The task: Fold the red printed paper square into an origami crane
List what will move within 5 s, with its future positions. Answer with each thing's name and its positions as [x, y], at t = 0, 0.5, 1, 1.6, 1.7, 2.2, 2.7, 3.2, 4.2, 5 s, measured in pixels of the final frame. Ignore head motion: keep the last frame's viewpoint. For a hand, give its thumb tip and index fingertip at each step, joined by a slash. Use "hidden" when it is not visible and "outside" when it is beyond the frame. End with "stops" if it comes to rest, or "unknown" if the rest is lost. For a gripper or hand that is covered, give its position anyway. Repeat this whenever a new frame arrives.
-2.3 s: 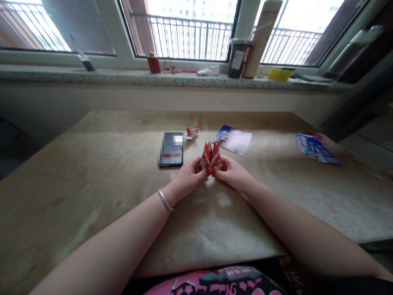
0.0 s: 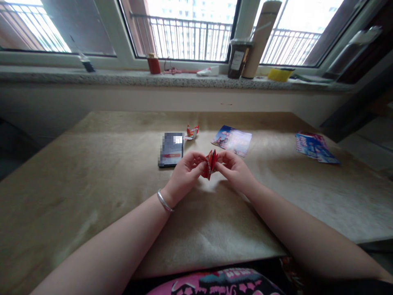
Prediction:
red printed folded paper: [211, 163] [210, 167] [211, 169] [212, 170] [211, 170] [210, 171] [211, 172] [209, 175] [210, 171] [209, 165]
left hand: [208, 163]/[206, 161] [211, 163]/[208, 163] [209, 166]/[208, 164] [210, 165]/[208, 164] [211, 166]/[209, 165] [207, 168]/[206, 167] [211, 169]/[208, 168] [210, 171]/[209, 170] [211, 176]/[211, 173] [211, 167]/[211, 166]
right hand: [212, 164]/[214, 162] [212, 166]/[214, 166] [213, 165]/[215, 164] [214, 164]/[217, 164] [214, 165]/[216, 165] [212, 166]/[215, 166] [212, 168]/[214, 168] [212, 172]/[213, 171] [213, 172]/[212, 169] [211, 170]/[210, 168]

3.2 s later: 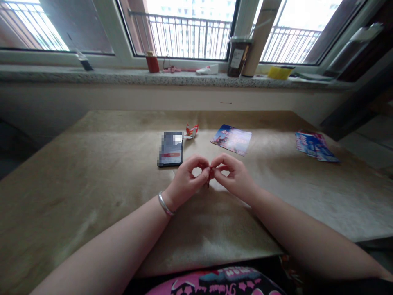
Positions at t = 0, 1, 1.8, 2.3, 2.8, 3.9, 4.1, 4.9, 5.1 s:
red printed folded paper: [209, 175] [210, 171] [209, 165] [208, 164] [208, 162] [210, 154] [209, 154] [208, 158] [207, 159]
left hand: [210, 171]/[209, 170] [211, 176]/[211, 173] [211, 167]/[211, 166] [209, 169]/[210, 164] [214, 170]/[210, 161] [205, 162]/[205, 154] [212, 167]/[210, 160] [213, 170]/[211, 160] [214, 173]/[211, 160]
right hand: [212, 172]/[213, 171] [213, 172]/[212, 169] [211, 170]/[210, 168] [209, 170]/[210, 170] [209, 167]/[211, 166] [213, 162]/[213, 163] [214, 162]/[211, 163] [211, 170]/[206, 165] [213, 172]/[208, 169]

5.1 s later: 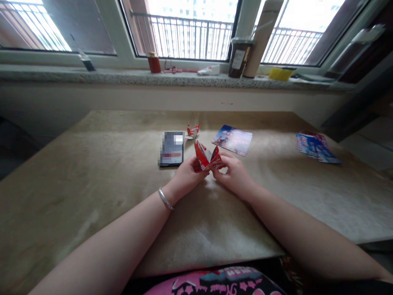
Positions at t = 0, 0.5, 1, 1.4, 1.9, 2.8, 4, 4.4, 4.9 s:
red printed folded paper: [208, 159] [209, 159] [208, 159] [208, 161] [210, 165] [209, 170] [204, 178] [204, 178] [213, 169]
left hand: [214, 172]/[211, 159] [212, 170]/[211, 160] [211, 169]/[213, 160] [209, 163]/[210, 162] [210, 163]/[211, 160] [211, 164]/[212, 165] [209, 163]/[207, 167] [207, 162]/[206, 168] [203, 157]/[205, 156]
right hand: [214, 171]/[208, 169] [212, 171]/[208, 168] [214, 166]/[210, 163] [212, 169]/[211, 169] [210, 166]/[212, 166] [210, 167]/[214, 165] [206, 174]/[209, 172] [206, 175]/[209, 174] [213, 161]/[215, 165]

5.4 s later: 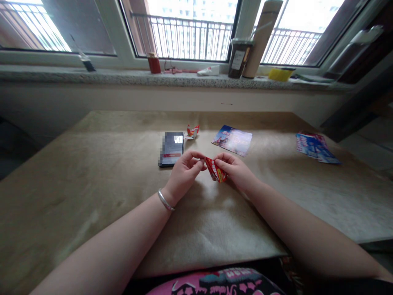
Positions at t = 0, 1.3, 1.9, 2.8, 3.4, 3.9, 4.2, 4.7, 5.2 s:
red printed folded paper: [215, 170] [212, 172] [211, 171] [212, 170] [208, 175] [212, 164] [212, 164] [209, 164] [208, 165]
left hand: [206, 161]/[204, 160] [201, 156]/[200, 164] [206, 159]/[203, 167] [210, 164]/[208, 162] [205, 161]/[204, 165] [211, 165]/[212, 161] [213, 167]/[214, 161] [205, 166]/[204, 162] [205, 170]/[209, 171]
right hand: [214, 160]/[216, 163] [210, 165]/[213, 165] [210, 165]/[213, 166] [213, 167]/[213, 165] [210, 171]/[210, 170] [214, 160]/[216, 160] [214, 160]/[216, 160] [211, 166]/[214, 161] [210, 169]/[210, 167]

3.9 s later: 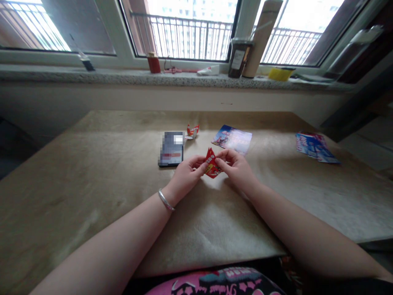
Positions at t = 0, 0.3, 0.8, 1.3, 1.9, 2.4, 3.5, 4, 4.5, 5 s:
red printed folded paper: [212, 164] [212, 164] [209, 163] [208, 165] [209, 163] [209, 162] [209, 167] [209, 166] [210, 170] [209, 172]
left hand: [211, 165]/[212, 161] [213, 167]/[214, 161] [205, 166]/[204, 161] [205, 170]/[208, 170] [202, 178]/[212, 172] [202, 183]/[213, 174] [197, 180]/[209, 170] [200, 181]/[209, 177] [199, 177]/[208, 173] [202, 177]/[206, 175]
right hand: [214, 160]/[216, 160] [214, 160]/[216, 160] [211, 166]/[214, 161] [210, 169]/[210, 167] [210, 175]/[211, 168] [216, 175]/[210, 177] [212, 165]/[206, 157] [211, 172]/[211, 167] [210, 179]/[207, 173] [214, 175]/[210, 174]

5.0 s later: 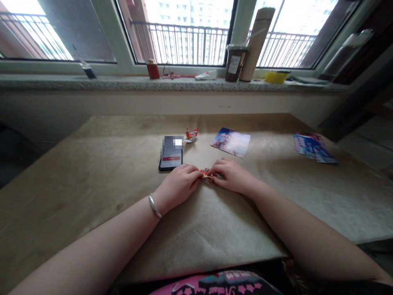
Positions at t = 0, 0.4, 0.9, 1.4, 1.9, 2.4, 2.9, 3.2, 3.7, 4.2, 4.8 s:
red printed folded paper: [207, 175] [206, 176] [206, 176] [204, 180] [204, 182] [203, 181] [201, 182] [202, 180] [202, 180] [205, 175] [204, 175]
left hand: [200, 180]/[204, 178] [198, 177]/[198, 178] [197, 178]/[202, 175] [197, 179]/[200, 179] [199, 180]/[197, 181] [186, 178]/[187, 180] [183, 177]/[183, 179] [184, 179]/[184, 180] [187, 175]/[189, 175] [193, 177]/[199, 181] [199, 179]/[197, 180]
right hand: [212, 178]/[208, 177] [213, 175]/[212, 176] [213, 175]/[209, 170] [210, 180]/[209, 179] [209, 179]/[209, 181] [216, 180]/[217, 180] [217, 181]/[217, 182] [216, 181]/[216, 181] [214, 178]/[214, 180] [215, 174]/[211, 171] [209, 175]/[211, 175]

